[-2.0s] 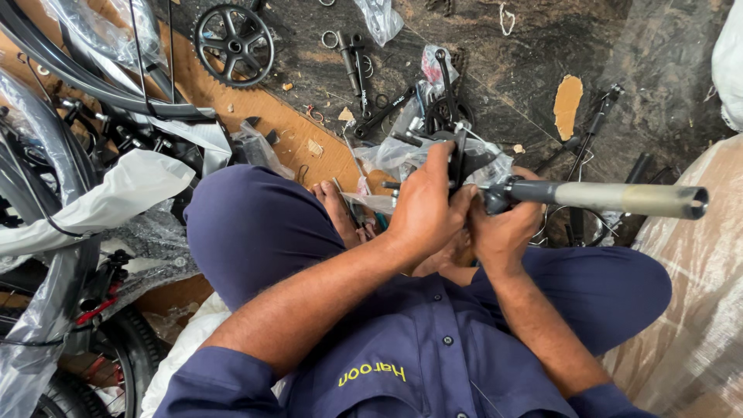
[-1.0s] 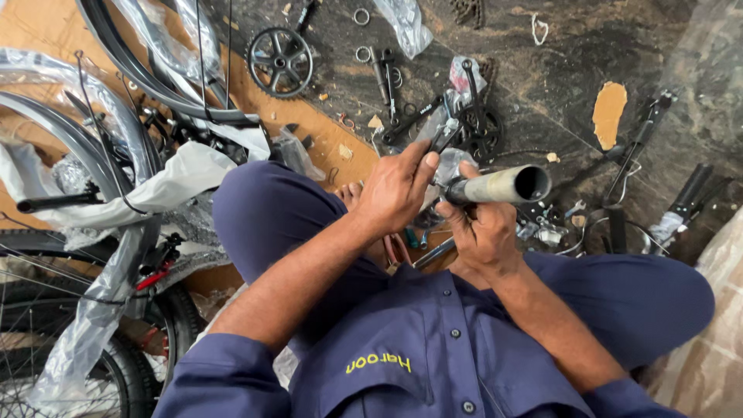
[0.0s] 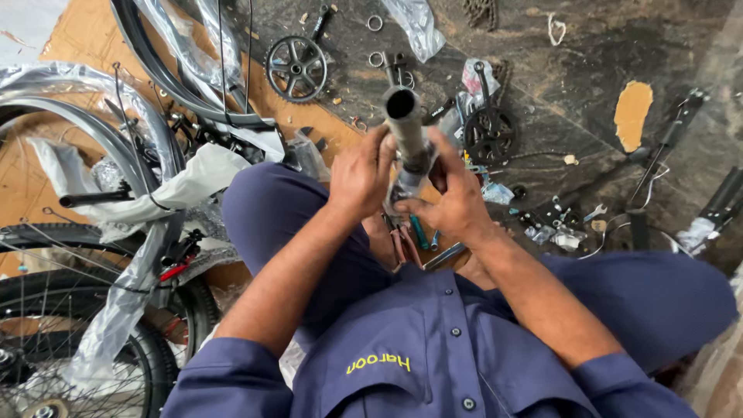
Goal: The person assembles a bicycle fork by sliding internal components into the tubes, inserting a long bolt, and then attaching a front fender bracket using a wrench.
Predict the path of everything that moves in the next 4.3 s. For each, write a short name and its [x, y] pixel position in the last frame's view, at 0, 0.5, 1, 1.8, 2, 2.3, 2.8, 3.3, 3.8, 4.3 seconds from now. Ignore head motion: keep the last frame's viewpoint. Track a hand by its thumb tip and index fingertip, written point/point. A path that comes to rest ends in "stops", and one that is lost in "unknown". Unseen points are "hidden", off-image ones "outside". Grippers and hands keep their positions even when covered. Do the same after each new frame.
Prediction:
bicycle fork with metal steerer tube: [411, 163] [391, 152] [382, 149] [415, 163] [411, 160] [408, 154] [437, 171] [505, 202] [467, 192] [417, 144]
gray curved front fender: [163, 79] [163, 79] [163, 79] [163, 79] [163, 79] [163, 79] [163, 79] [163, 79] [143, 65] [340, 5]
left hand: [392, 139]/[387, 127] [373, 133]/[373, 128] [400, 175]/[378, 128] [431, 188]/[404, 114] [424, 185]/[404, 124] [421, 199]/[400, 129] [437, 215]/[412, 138] [205, 93]/[190, 89] [216, 75]/[211, 81] outside
right hand: [398, 210]/[429, 133] [382, 200]/[423, 115] [403, 185]/[414, 116] [430, 92]/[420, 109] [432, 87]/[417, 116] [427, 90]/[419, 106] [426, 177]/[438, 154] [508, 208]/[521, 201] [476, 203]/[483, 183] [411, 158]/[419, 138]

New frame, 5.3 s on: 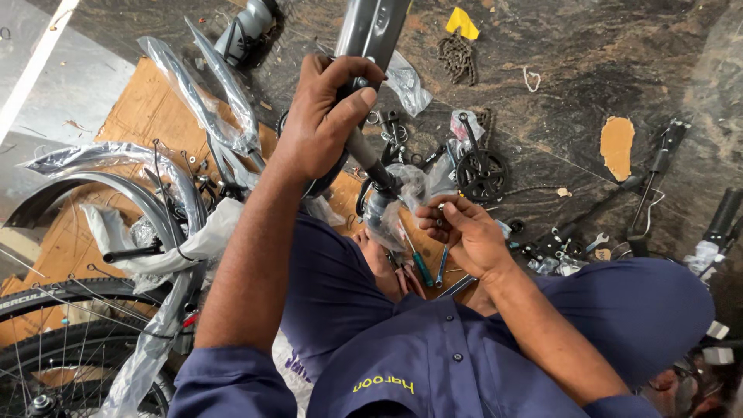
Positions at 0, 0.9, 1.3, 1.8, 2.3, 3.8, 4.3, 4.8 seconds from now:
bicycle fork with metal steerer tube: [381, 180] [378, 194] [374, 192] [375, 192] [372, 193] [394, 126] [370, 134] [351, 144]
gray curved front fender: [354, 75] [362, 83] [362, 78] [366, 76] [372, 79] [547, 131] [506, 145] [599, 174]
small silver nut: [442, 207] hidden hidden hidden [427, 215] hidden hidden hidden
left hand: [368, 100]/[376, 78] [373, 107]/[380, 84] [371, 108]/[375, 82] [374, 109]/[381, 86] [379, 115]/[386, 89] [386, 183]/[369, 122] [385, 146]/[365, 140] [360, 134]/[349, 152]
right hand: [451, 206]/[435, 203] [417, 205]/[416, 198] [407, 215]/[407, 203] [401, 213]/[407, 202] [402, 212]/[412, 198] [611, 244]/[675, 234] [567, 257]/[628, 250] [624, 309]/[687, 309]

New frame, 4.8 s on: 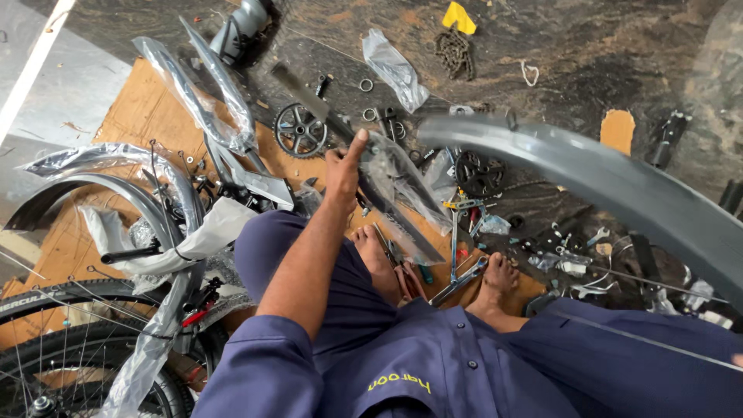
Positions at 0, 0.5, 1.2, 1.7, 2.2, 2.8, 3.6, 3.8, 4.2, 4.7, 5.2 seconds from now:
bicycle fork with metal steerer tube: [354, 145] [359, 144] [359, 143] [353, 132] [363, 139] [376, 143] [389, 150] stops
gray curved front fender: [604, 174] [546, 226] [498, 224] [473, 215] [449, 204] [433, 203] [417, 203] stops
small silver nut: hidden hidden hidden hidden [565, 264] [494, 221] [420, 178] stops
left hand: [363, 136]/[352, 153] [375, 148]/[359, 147] [368, 137]/[362, 148] [370, 133]/[355, 140] [383, 136]/[362, 139] [397, 143]/[374, 142] [407, 150]/[379, 149] [410, 153]/[377, 147] stops
right hand: [629, 309]/[693, 308] [620, 319]/[679, 305] [559, 305]/[600, 286] [526, 292]/[560, 258] [567, 275]/[566, 258] [504, 224]/[495, 212] [425, 186]/[426, 176] [419, 179]/[420, 171] [416, 185]/[413, 173] [418, 188]/[421, 181] [425, 185]/[423, 175]

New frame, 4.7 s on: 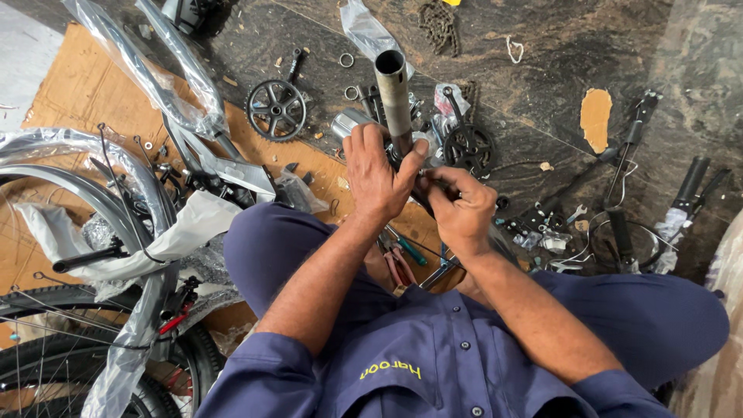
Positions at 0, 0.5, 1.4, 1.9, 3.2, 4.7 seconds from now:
gray curved front fender: [423, 197] [425, 199] [440, 203] [434, 206] [423, 193] [430, 184]
right hand: [427, 180]/[431, 173] [433, 177]/[431, 166] [460, 184]/[462, 168] [437, 184]/[441, 172] [436, 180]/[431, 175] [440, 183]/[447, 183]

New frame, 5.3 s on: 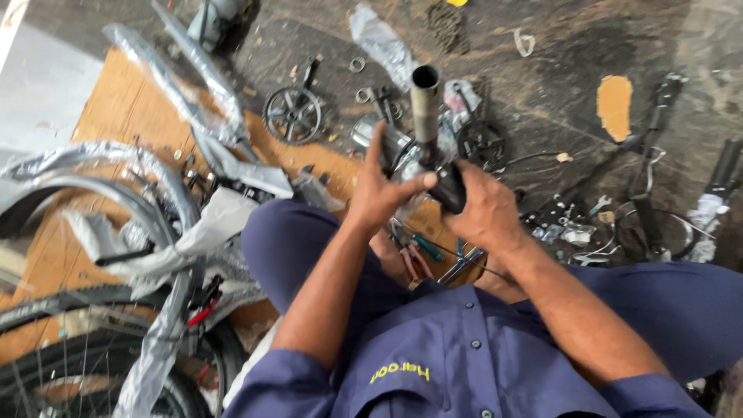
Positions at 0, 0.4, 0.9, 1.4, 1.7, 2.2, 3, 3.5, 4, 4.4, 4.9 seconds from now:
bicycle fork with metal steerer tube: [427, 153] [417, 140] [402, 129] [408, 131] [405, 135] [411, 144] [426, 165] stops
gray curved front fender: [447, 188] [437, 177] [455, 178] [452, 175] [448, 178] [449, 192] [458, 211] [453, 210] [456, 211] [443, 208] [435, 197]
long silver ring wrench with blue band: [460, 267] [460, 267] [460, 267] [460, 267] [460, 267] [460, 267] [563, 169] [507, 182] [525, 123] [491, 217] [459, 226]
left hand: [432, 176]/[379, 125] [419, 165]/[395, 125] [407, 155]/[384, 111] [411, 156]/[387, 114] [411, 161]/[387, 116] [413, 168]/[389, 128] [408, 169]/[404, 145] [396, 158]/[401, 148] stops
right hand: [451, 197]/[459, 158] [434, 193]/[444, 149] [424, 276]/[416, 268] [422, 274]/[421, 269] [409, 265]/[413, 269] [418, 268]/[414, 253] [537, 167]/[525, 168] [476, 184]/[470, 179] [498, 128]/[492, 134] [436, 208]/[448, 200] [430, 209]/[440, 199]

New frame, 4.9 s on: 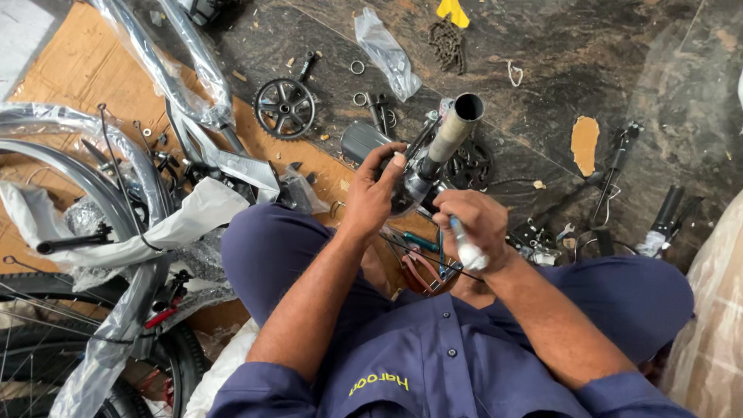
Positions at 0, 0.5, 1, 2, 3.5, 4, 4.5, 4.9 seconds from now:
bicycle fork with metal steerer tube: [427, 170] [422, 170] [426, 172] [424, 172] [424, 174] [428, 177] [426, 174] [411, 150]
gray curved front fender: [434, 203] [433, 199] [436, 204] [445, 208] [455, 219] [452, 223] [450, 223] [436, 220]
long silver ring wrench with blue band: [460, 235] [458, 235] [483, 207] [516, 170] [512, 144] [501, 142] [502, 167] [490, 183]
left hand: [400, 161]/[404, 150] [398, 161]/[402, 149] [400, 161]/[404, 150] [398, 162]/[402, 151] [398, 164]/[401, 154] [401, 168]/[406, 158] [390, 160]/[370, 130] [382, 154]/[358, 129]
right hand: [438, 214]/[447, 205] [449, 204]/[458, 205] [454, 197]/[459, 195] [493, 165]/[486, 164] [500, 145]/[486, 156] [506, 140]/[491, 149] [503, 166]/[487, 178] [496, 177]/[480, 184]

